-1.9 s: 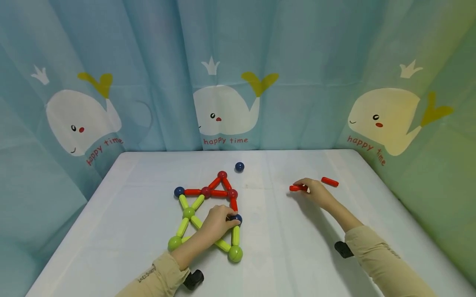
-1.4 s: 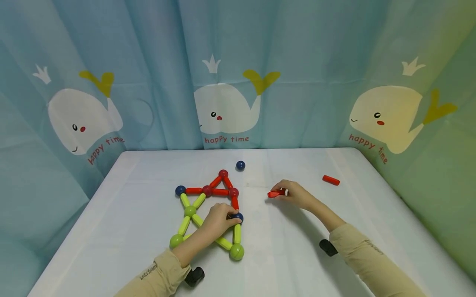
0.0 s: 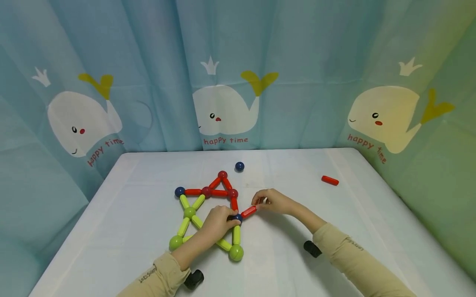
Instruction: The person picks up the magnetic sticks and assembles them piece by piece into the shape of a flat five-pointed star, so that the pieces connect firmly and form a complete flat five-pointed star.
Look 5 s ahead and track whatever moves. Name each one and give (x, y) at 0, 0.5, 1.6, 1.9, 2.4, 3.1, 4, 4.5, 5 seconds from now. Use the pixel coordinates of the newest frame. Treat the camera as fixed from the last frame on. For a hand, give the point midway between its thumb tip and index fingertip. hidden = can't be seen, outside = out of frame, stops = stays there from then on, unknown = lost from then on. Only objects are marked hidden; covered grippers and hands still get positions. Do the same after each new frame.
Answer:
red magnetic stick: (330, 180) (330, 180) (330, 180) (330, 180) (329, 179) (324, 182) (277, 179) (256, 187) (244, 193)
left hand: (249, 219) (248, 218) (244, 195) stops
right hand: (264, 207) (285, 196) (337, 178) (341, 181) (340, 181) (334, 183) (287, 181) (266, 188) (255, 194)

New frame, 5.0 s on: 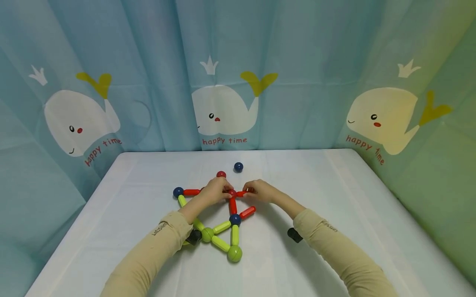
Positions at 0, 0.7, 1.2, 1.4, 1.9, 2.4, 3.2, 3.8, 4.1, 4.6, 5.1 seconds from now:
dark blue magnetic ball: (238, 167) (238, 167) (238, 167) (238, 167) (238, 167) (245, 170) (258, 187) (258, 197) (258, 197) (258, 199) (257, 203)
left hand: (242, 193) (246, 205) stops
right hand: (254, 195) (260, 184) (258, 196) (257, 188) (252, 171) (254, 173) (266, 188) (266, 199) (266, 198) (265, 199) (264, 203)

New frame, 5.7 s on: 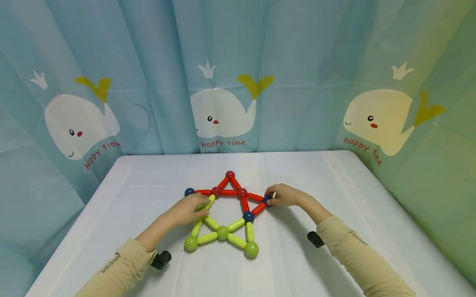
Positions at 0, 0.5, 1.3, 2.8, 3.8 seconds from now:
red magnetic stick: (259, 210) (269, 202) (269, 197) stops
red magnetic stick: (255, 197) (264, 191) (264, 186) stops
dark blue magnetic ball: (269, 200) (278, 193) (277, 188) stops
red and green magnetic star assembly: (227, 212) (238, 204) (239, 200) stops
left hand: (220, 208) (226, 207) (230, 203) (231, 201) (224, 201)
right hand: (275, 201) (285, 193) (284, 188) (284, 186) (293, 185)

